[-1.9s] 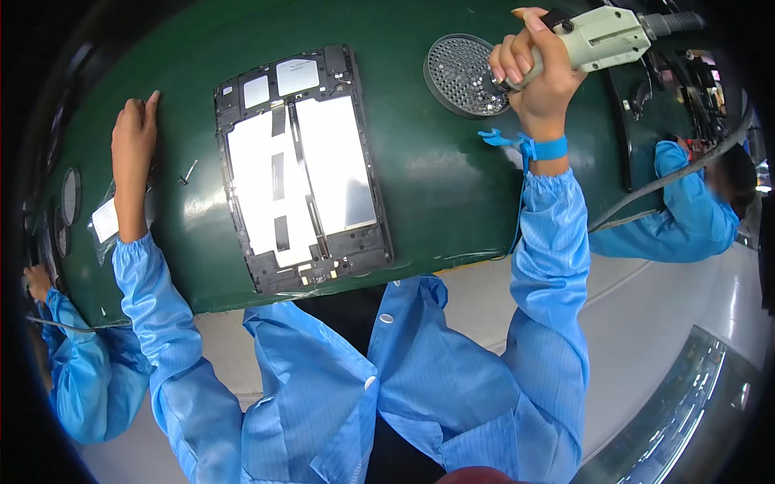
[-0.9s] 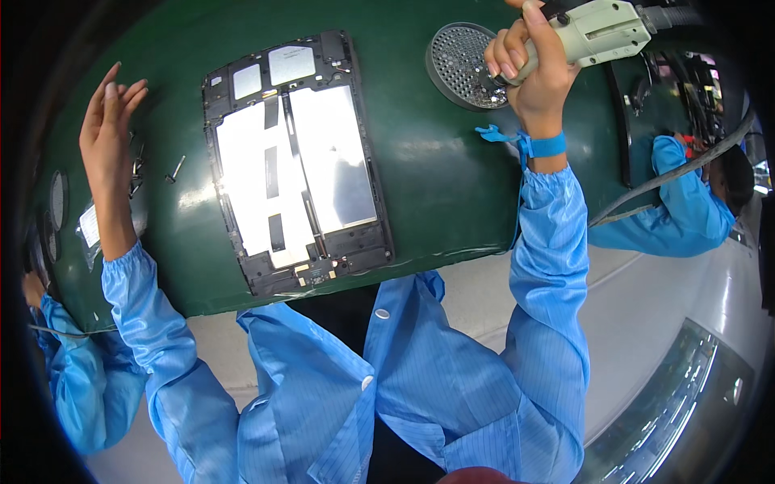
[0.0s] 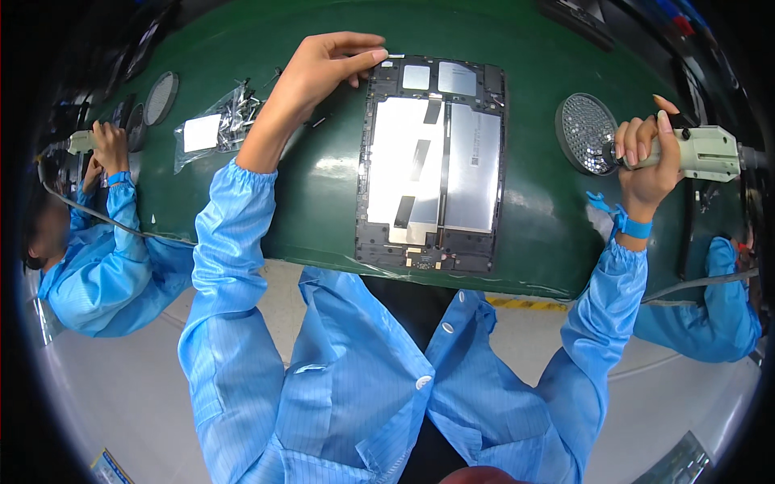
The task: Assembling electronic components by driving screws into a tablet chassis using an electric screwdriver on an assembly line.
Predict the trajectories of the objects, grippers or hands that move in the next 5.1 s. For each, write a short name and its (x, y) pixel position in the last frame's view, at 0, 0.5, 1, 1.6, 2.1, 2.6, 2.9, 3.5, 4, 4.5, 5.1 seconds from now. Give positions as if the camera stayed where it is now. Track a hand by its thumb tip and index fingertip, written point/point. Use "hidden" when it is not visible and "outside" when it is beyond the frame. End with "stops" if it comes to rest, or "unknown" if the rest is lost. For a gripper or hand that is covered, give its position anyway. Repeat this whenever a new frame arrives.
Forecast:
pale green electric screwdriver: (695, 152) (619, 49) (499, 29) (490, 29) (483, 30) (451, 22) (459, 21) (485, 21) (714, 100) (701, 134) (697, 142)
black tablet chassis with silver panels: (432, 163) (465, 227) (460, 231) (453, 227) (452, 228) (451, 227) (455, 228) (460, 229) (406, 184) outside outside
small black and silver flex component: (394, 57) (429, 117) (423, 122) (421, 118) (418, 119) hidden hidden hidden hidden hidden hidden
left hand: (381, 54)/(384, 50) (415, 116)/(422, 115) (415, 120)/(428, 116) (413, 114)/(425, 116) (410, 113)/(422, 117) (409, 112)/(418, 120) (413, 112)/(422, 120) (407, 277)/(377, 214) (328, 267)/(300, 187) outside outside
right hand: (664, 119)/(651, 91) (550, 35)/(509, 25) (443, 22)/(411, 36) (449, 21)/(413, 31) (447, 21)/(409, 40) (397, 8)/(399, 55) (401, 10)/(414, 58) (396, 16)/(401, 34) (666, 49)/(645, 31) (665, 102)/(664, 93) (661, 108)/(660, 98)

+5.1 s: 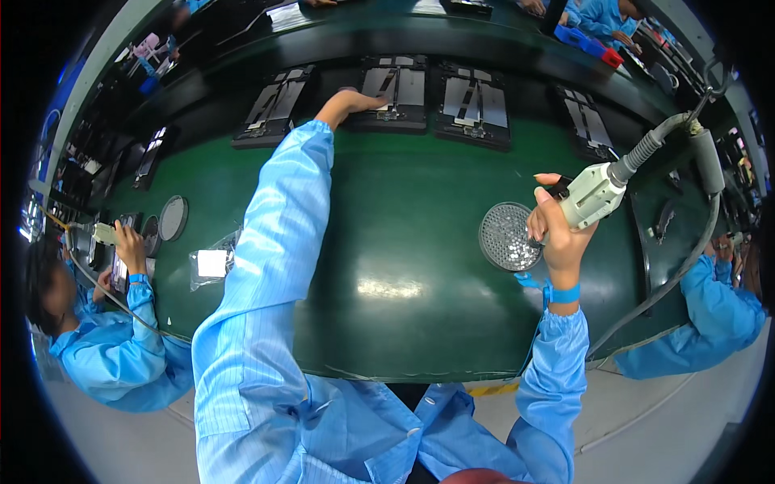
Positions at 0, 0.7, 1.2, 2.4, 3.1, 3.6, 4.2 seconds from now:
black tablet chassis with silver panels: (392, 94) (364, 240) (385, 293) (383, 296) (386, 295) stops
small black and silver flex component: hidden hidden (299, 267) (330, 213) (333, 211) stops
left hand: (397, 102)/(366, 104) (329, 260)/(327, 248) (296, 275)/(294, 261) (327, 213)/(328, 210) (328, 217)/(330, 211) stops
right hand: (542, 191)/(542, 180) (535, 185)/(528, 168) (535, 188)/(527, 169) (544, 195)/(540, 183) (533, 183)/(531, 174) stops

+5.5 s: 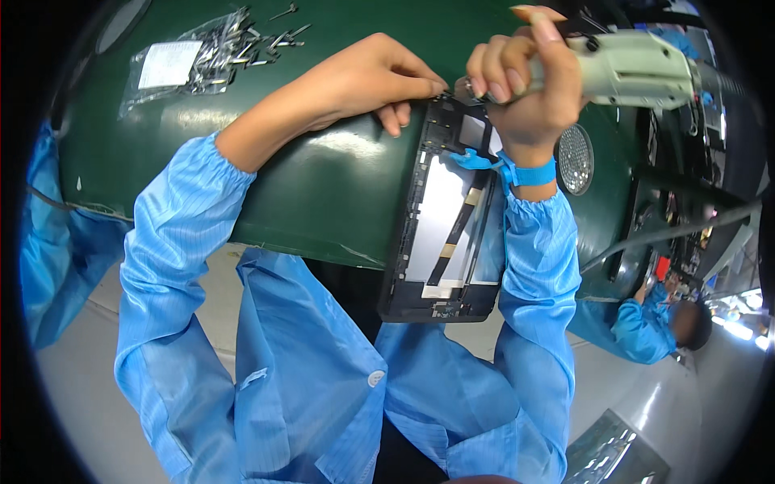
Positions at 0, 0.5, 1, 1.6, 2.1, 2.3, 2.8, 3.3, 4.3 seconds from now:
pale green electric screwdriver: (618, 70) (601, 64) (584, 36) (575, 42) (580, 59) (670, 132) (667, 171) (657, 170) (660, 204)
black tablet chassis with silver panels: (451, 215) (440, 211) (442, 211) (442, 216) (463, 210) (453, 183) (474, 32) (502, 14) outside
black tablet chassis with silver panels: hidden hidden hidden hidden (574, 10) (574, 10) (574, 10) (574, 10) (577, 37)
left hand: (443, 87)/(443, 91) (442, 84)/(446, 98) (443, 81)/(442, 101) (443, 82)/(435, 105) (428, 322)/(447, 259) (419, 295)/(434, 225) (424, 104)/(457, 37) (463, 65)/(478, 12) (575, 36)/(548, 18)
right hand: (557, 32)/(507, 0) (553, 32)/(501, 9) outside (512, 0)/(496, 40) (500, 24)/(488, 12) (625, 82)/(615, 65) (632, 138)/(629, 123) (620, 139)/(619, 125) (643, 175)/(643, 166)

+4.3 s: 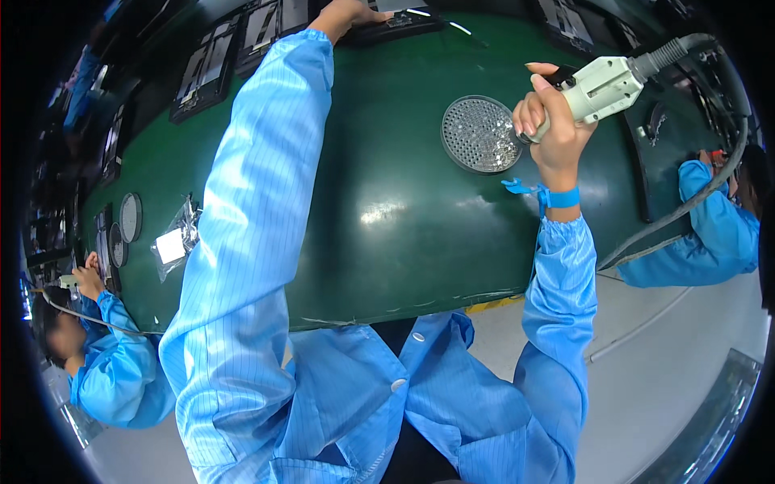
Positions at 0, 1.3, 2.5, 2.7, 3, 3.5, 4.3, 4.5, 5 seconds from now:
pale green electric screwdriver: (593, 93) (566, 88) (568, 80) (571, 92) (559, 91) (561, 94) (556, 96) stops
black tablet chassis with silver panels: (394, 15) (314, 241) (335, 240) stops
small black and silver flex component: hidden hidden (205, 182) (199, 191) (171, 179) (169, 169) (208, 162) (206, 162) (213, 160)
thin black and white stick: (465, 31) (371, 311) hidden hidden hidden hidden hidden hidden hidden
left hand: (392, 15)/(374, 20) (330, 317)/(288, 250) (201, 191)/(200, 178) (191, 187)/(189, 181) (166, 180)/(165, 174) (165, 179)/(166, 167) (200, 168)/(205, 156) (199, 169)/(204, 156) (206, 170)/(208, 160)
right hand: (538, 82)/(533, 70) (507, 86)/(494, 63) (511, 80)/(498, 74) (513, 93)/(497, 80) (504, 98)/(485, 84) (501, 96)/(491, 91) (494, 93)/(488, 81) (501, 100)/(493, 90) (496, 87)/(488, 90)

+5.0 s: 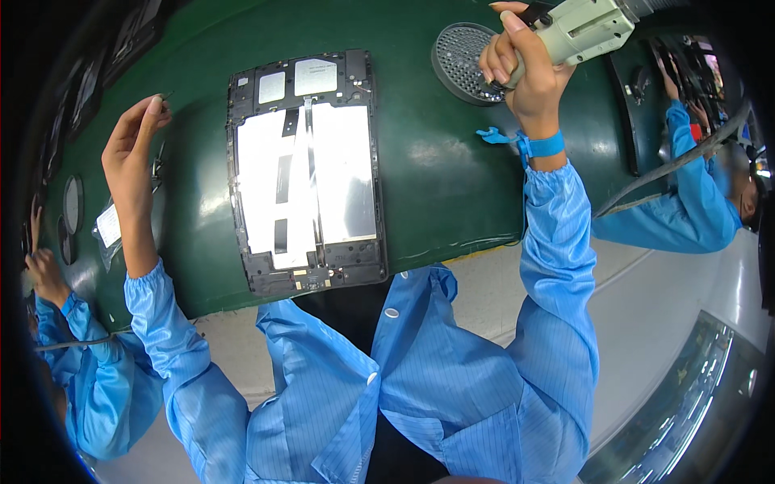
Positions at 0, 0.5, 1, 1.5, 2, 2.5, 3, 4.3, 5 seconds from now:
pale green electric screwdriver: (578, 31) (587, 43) (599, 42) (247, 14) (209, 79) (201, 93) (175, 104) outside (590, 6)
black tablet chassis with silver panels: (308, 173) (308, 173) (301, 181) (331, 255) (300, 269) (280, 279) (278, 281) (316, 261) (192, 0)
small black and silver flex component: (166, 97) (245, 67) (251, 76) (276, 153) (261, 162) (255, 168) hidden hidden hidden
left hand: (156, 109)/(160, 98) (224, 75)/(235, 70) (239, 80)/(245, 76) (258, 159)/(276, 150) (248, 163)/(268, 166) (244, 166)/(256, 178) (246, 167)/(262, 175) (380, 341)/(344, 280) (186, 49)/(167, 31)
right hand: (516, 15)/(505, 17) (527, 24)/(511, 10) (535, 20)/(516, 6) (217, 58)/(186, 80) (207, 85)/(178, 109) (207, 85)/(178, 114) (157, 112)/(192, 143) (211, 39)/(213, 23) outside

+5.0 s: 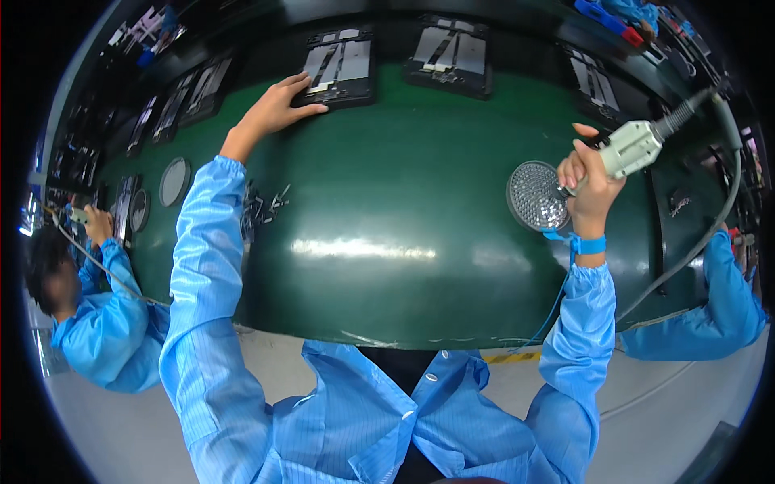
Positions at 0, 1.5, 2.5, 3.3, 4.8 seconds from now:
pale green electric screwdriver: (625, 151) (625, 173) (626, 174) (605, 165) (592, 160)
black tablet chassis with silver panels: (337, 68) (303, 105) (303, 105) hidden hidden
black tablet chassis with silver panels: (451, 57) (424, 265) (428, 287) stops
round perforated screw tray: (539, 195) (539, 195) (550, 202) (512, 211) (512, 211)
left hand: (324, 110)/(308, 82) (397, 299)/(362, 297) (536, 225)/(554, 156) (410, 197)/(388, 162) (331, 164)/(334, 151)
right hand: (579, 143)/(574, 127) (576, 164)/(572, 141) (576, 167)/(573, 148) (551, 160)/(542, 142) (548, 149)/(540, 146)

